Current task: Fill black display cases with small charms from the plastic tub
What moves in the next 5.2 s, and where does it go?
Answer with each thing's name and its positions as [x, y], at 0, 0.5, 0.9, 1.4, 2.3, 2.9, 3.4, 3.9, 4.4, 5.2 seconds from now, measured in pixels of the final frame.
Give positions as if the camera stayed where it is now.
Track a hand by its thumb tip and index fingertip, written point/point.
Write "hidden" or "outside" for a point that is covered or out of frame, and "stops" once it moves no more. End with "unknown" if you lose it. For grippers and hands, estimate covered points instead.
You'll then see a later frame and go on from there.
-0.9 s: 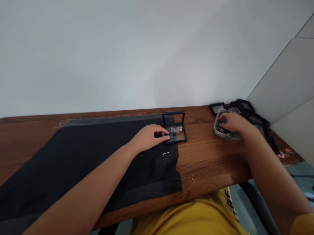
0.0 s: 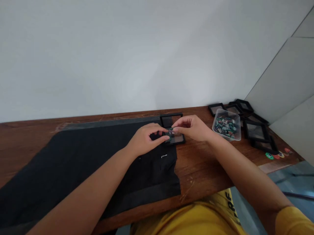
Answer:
small green charm: [172, 129] [173, 133] [174, 136] [173, 136] [173, 136] stops
left hand: [169, 135]/[168, 133] [170, 134]/[173, 131] [173, 138]/[176, 132] [174, 139]/[177, 133] [173, 137]/[174, 132] [175, 140]/[174, 132] [175, 138]/[169, 132] stops
right hand: [171, 131]/[172, 130] [173, 134]/[172, 134] [173, 136]/[171, 135] [173, 135]/[172, 136] [173, 139]/[174, 138] [173, 141]/[176, 141] [173, 140]/[173, 141] [172, 140]/[172, 138] [171, 134]/[174, 138] [172, 139]/[173, 140]

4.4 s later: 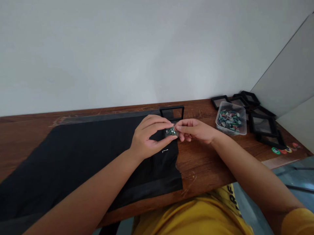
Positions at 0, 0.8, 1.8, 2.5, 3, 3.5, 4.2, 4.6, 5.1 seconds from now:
small green charm: [172, 131] [172, 131] [165, 146] [170, 139] [175, 133] [174, 130] [172, 124] [174, 122] [176, 121]
left hand: [176, 133]/[174, 127] [177, 133]/[171, 127] [164, 149]/[167, 146] [167, 140]/[167, 141] [174, 134]/[174, 131] [173, 131]/[166, 131] [173, 130]/[173, 129] [173, 130]/[175, 125] [169, 131]/[177, 125]
right hand: [172, 128]/[175, 132] [173, 133]/[174, 134] [179, 122]/[183, 119] [177, 125]/[181, 124] [176, 132]/[175, 130] [176, 132]/[169, 130] [172, 125]/[171, 123] [172, 125]/[172, 124] [174, 123]/[172, 119]

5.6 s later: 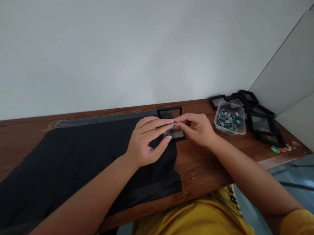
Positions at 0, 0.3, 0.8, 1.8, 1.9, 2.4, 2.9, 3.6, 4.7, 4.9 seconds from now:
small green charm: [175, 123] [173, 120] [163, 112] [162, 114] [163, 116] [166, 127] [171, 148] stops
left hand: [168, 134]/[176, 126] [165, 132]/[175, 121] [161, 126]/[167, 113] [161, 125]/[166, 116] [161, 126]/[166, 118] [164, 128]/[163, 127] [165, 132]/[165, 132] [165, 150]/[164, 149] stops
right hand: [175, 124]/[171, 124] [174, 122]/[172, 122] [183, 126]/[180, 124] [180, 128]/[181, 126] [179, 128]/[181, 126] [179, 128]/[180, 126] [179, 128]/[180, 126] [179, 128]/[180, 126] [176, 144]/[173, 139] [174, 142]/[171, 136]

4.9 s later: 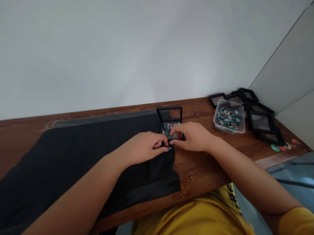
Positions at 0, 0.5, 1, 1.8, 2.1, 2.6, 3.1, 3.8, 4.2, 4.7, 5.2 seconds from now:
small green charm: [170, 148] [170, 148] [169, 150] [168, 150] [169, 152] [169, 153] [168, 155] [167, 155] [165, 156] stops
left hand: [166, 148]/[164, 149] [167, 150]/[162, 151] [165, 151]/[161, 151] [167, 152]/[161, 151] [167, 153]/[162, 152] [165, 153]/[161, 153] [165, 155]/[159, 155] [163, 156]/[163, 155] [161, 157]/[157, 153] stops
right hand: [172, 141]/[170, 136] [169, 140]/[166, 134] [171, 152]/[172, 149] [172, 150]/[170, 149] [173, 151]/[169, 149] [171, 156]/[169, 151] [170, 160]/[168, 156] [174, 159]/[171, 154] [170, 166]/[167, 158] [165, 164]/[165, 157] [156, 156]/[173, 155]

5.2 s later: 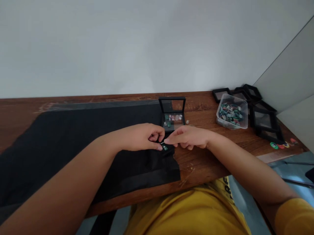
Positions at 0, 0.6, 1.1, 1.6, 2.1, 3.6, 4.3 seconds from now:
small green charm: [165, 148] [165, 148] [165, 148] [167, 145] [169, 119] [171, 117] [173, 118]
left hand: [162, 149]/[157, 144] [162, 149]/[157, 144] [164, 150]/[161, 146] [167, 146]/[164, 147] [172, 125]/[165, 125] [172, 119]/[170, 116] [171, 121]/[176, 117]
right hand: [157, 146]/[174, 146] [156, 139]/[162, 145] [157, 138]/[165, 145] [159, 132]/[170, 139] [170, 119]/[176, 116] [169, 122]/[169, 126] [171, 118]/[173, 126]

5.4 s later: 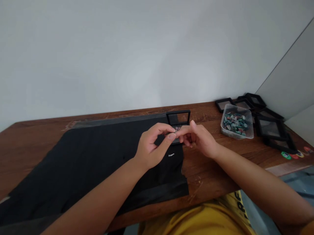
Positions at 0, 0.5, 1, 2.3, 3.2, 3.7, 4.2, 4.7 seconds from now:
small green charm: [176, 133] hidden hidden [173, 131] [188, 125] [189, 125] [180, 128] [179, 129]
left hand: [172, 132]/[174, 133] [175, 133]/[176, 131] [176, 133]/[177, 131] [177, 135]/[172, 122] [176, 134]/[177, 126] [180, 136]/[182, 129] [183, 136]/[178, 127] [181, 134]/[178, 127]
right hand: [189, 121]/[172, 140] [191, 124]/[172, 140] [188, 129]/[174, 142] [189, 126]/[173, 135] [193, 107]/[189, 125] [193, 128]/[189, 126] [187, 118]/[181, 131] [186, 114]/[182, 132]

